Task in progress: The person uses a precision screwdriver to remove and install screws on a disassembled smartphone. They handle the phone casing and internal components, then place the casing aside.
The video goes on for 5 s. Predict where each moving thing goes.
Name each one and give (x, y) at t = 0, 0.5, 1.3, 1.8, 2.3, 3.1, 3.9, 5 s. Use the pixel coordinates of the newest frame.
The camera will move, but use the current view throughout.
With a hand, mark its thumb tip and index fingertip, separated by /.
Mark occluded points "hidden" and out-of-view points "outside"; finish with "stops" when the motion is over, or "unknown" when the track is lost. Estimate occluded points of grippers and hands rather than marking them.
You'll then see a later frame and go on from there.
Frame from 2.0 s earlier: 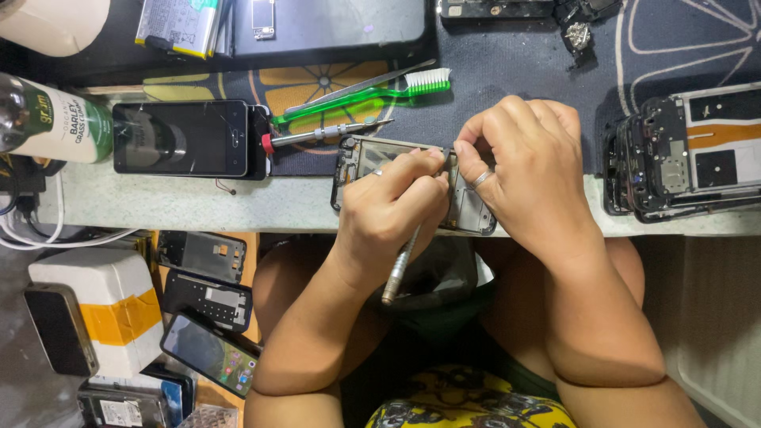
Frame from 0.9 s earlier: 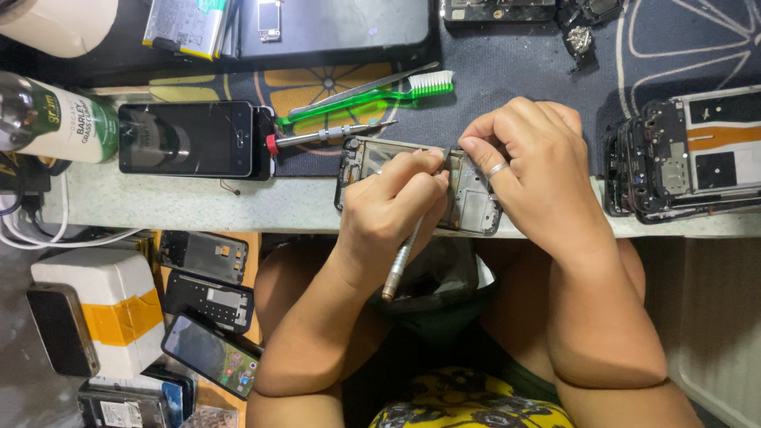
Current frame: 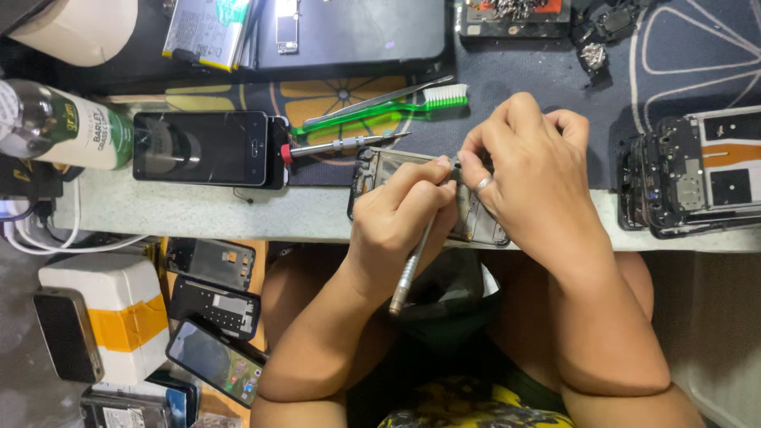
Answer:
silver precision craft knife: (420, 244) (412, 241) (417, 247) (415, 247) (418, 250) (412, 254) (419, 267) (420, 262)
disassembled smartphone frame: (430, 199) (435, 198) (433, 198) (435, 198) (432, 197) (453, 179) (426, 183) (435, 180)
left hand: (455, 184)/(442, 192) (448, 184)/(439, 184) (451, 187)/(442, 189) (450, 185)/(443, 188) (450, 183)/(440, 188) (440, 183)/(438, 170) (434, 210)/(438, 191) (433, 197)/(434, 176)
right hand: (462, 155)/(474, 152) (490, 147)/(489, 134) (464, 145)/(478, 143) (503, 124)/(498, 122) (480, 174)/(483, 140) (479, 169)/(495, 141) (458, 192)/(476, 184) (530, 165)/(528, 167)

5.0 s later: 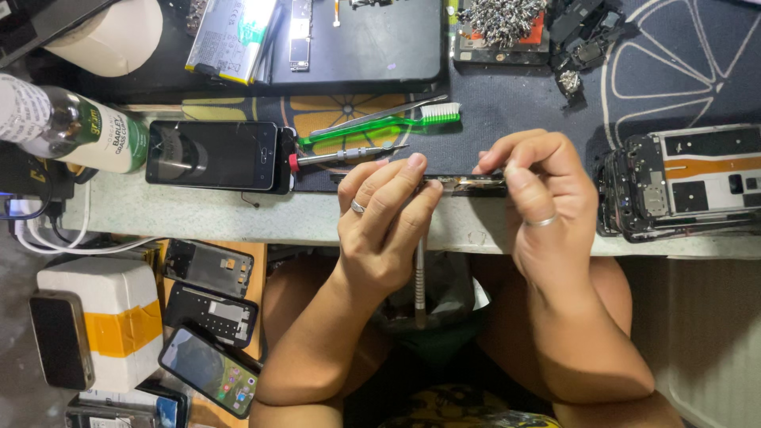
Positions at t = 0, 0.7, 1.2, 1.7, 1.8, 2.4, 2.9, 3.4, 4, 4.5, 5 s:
silver precision craft knife: (420, 256) (419, 255) (396, 254) (388, 257) (387, 257) (384, 267) (382, 264) (380, 262) (370, 258) (375, 260) (393, 268)
left hand: (431, 199)/(433, 179) (429, 197)/(434, 177) (427, 186)/(411, 182) (440, 204)/(422, 201) (440, 205)/(425, 199) (441, 216)/(434, 210) (437, 214)/(433, 212) (435, 214)/(431, 211) (435, 220)/(424, 212) (438, 220)/(429, 212) (437, 213)/(432, 213)
right hand: (513, 173)/(512, 176) (505, 190)/(514, 166) (466, 182)/(470, 171) (470, 178)/(475, 173) (469, 178)/(474, 173) (469, 177)/(476, 173) (468, 178)/(474, 172) (467, 181)/(472, 174) (463, 189)/(468, 184) (463, 189)/(469, 183) (467, 181)/(473, 176)

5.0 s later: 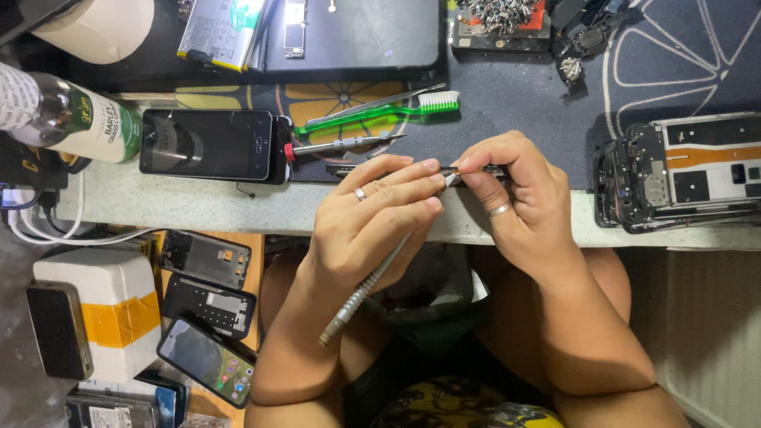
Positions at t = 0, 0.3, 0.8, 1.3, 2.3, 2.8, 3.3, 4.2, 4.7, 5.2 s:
silver precision craft knife: (388, 260) (388, 261) (373, 255) (378, 258) (381, 262) (390, 273) (388, 274) (400, 277) (406, 284) (405, 282)
left hand: (434, 203)/(429, 203) (431, 202)/(429, 205) (435, 209)/(425, 207) (437, 207)/(426, 207) (435, 211)/(425, 208) (437, 210)/(429, 210) (434, 212)/(430, 213) (438, 215)/(437, 211) stops

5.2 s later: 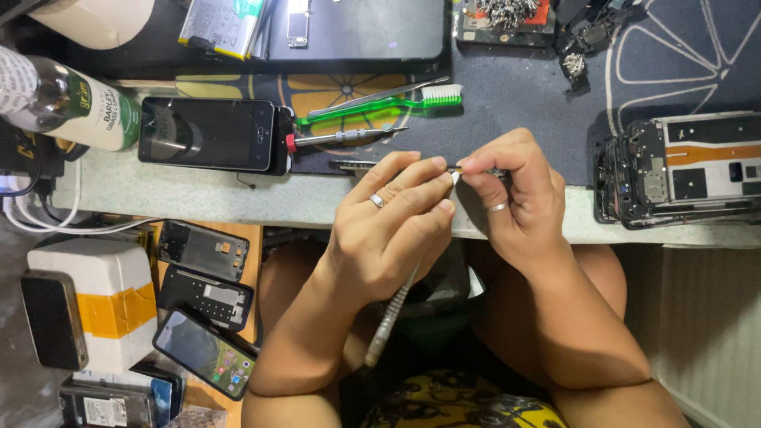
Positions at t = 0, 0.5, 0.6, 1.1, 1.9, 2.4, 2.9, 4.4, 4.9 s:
silver precision craft knife: (410, 275) (403, 274) (403, 275) (406, 274) (395, 268) (390, 265) (389, 264) (384, 258) (418, 235)
disassembled smartphone frame: (422, 169) (423, 173) (423, 173) (423, 170) (423, 169) (424, 169) (423, 171) (427, 165) (459, 164)
tiny orange flex cable: (455, 169) (455, 170) (455, 171) (455, 172) (457, 171) (458, 170) (456, 173) (464, 159) (498, 124)
left hand: (449, 208)/(446, 203) (450, 209)/(438, 206) (450, 212)/(442, 206) (445, 206)/(441, 204) (438, 208)/(434, 204) (437, 210)/(433, 205) (438, 200)/(430, 204) (440, 193)/(430, 196) (443, 186)/(446, 171)
right hand: (466, 167)/(477, 164) (464, 174)/(476, 168) (464, 174)/(476, 168) (466, 170)/(474, 164) (465, 170)/(476, 164) (467, 169)/(478, 161) (464, 172)/(476, 167) (474, 159)/(488, 153) (501, 123)/(509, 122)

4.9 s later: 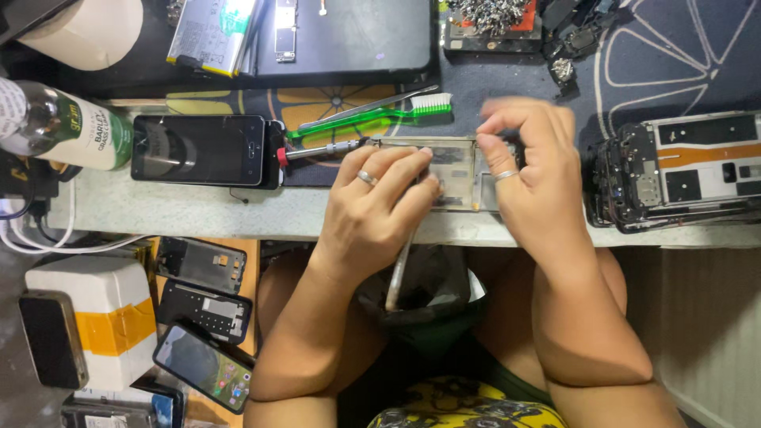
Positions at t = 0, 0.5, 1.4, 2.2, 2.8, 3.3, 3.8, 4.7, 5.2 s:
silver precision craft knife: (405, 244) (368, 191) (361, 168) (374, 174) (375, 172) (367, 169) (355, 165) (323, 162) (366, 176)
tiny orange flex cable: (479, 133) (440, 173) (449, 169) (439, 182) (439, 182) (438, 182) hidden hidden (433, 176)
left hand: (429, 195)/(431, 181) (416, 171)/(418, 173) (422, 170)/(420, 179) (423, 177)/(427, 182) (428, 183)/(428, 184) (423, 175)/(428, 175) (411, 165)/(415, 177) (382, 157)/(387, 174) (442, 186)/(427, 167)
right hand: (482, 132)/(490, 131) (473, 171)/(460, 172) (464, 178)/(448, 168) (455, 180)/(448, 183) (452, 180)/(443, 183) (455, 178)/(451, 179) (484, 152)/(466, 161) (422, 190)/(429, 182) (442, 188)/(456, 180)

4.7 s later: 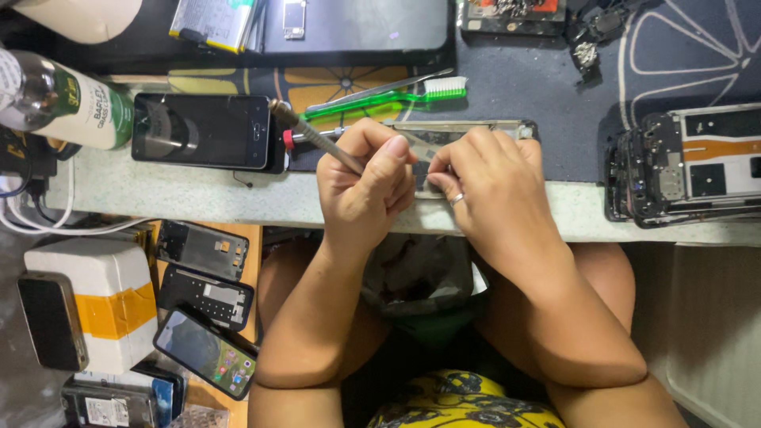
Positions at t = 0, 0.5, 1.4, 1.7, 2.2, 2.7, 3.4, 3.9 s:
silver precision craft knife: (333, 149) (377, 163) (372, 142) (375, 144) (376, 143) (370, 150) (379, 153) (389, 163)
left hand: (395, 145)/(400, 162) (458, 176)/(442, 156) (441, 156)/(438, 162) (445, 159)/(434, 165) (449, 159)/(443, 161) (442, 155)/(444, 151) (448, 166)/(441, 162) (452, 175)/(442, 174)
right hand: (434, 179)/(442, 171) (457, 178)/(472, 170) (454, 191)/(460, 166) (462, 169)/(467, 160) (472, 164)/(479, 148) (458, 183)/(479, 127) (464, 167)/(508, 132) (467, 175)/(516, 126)

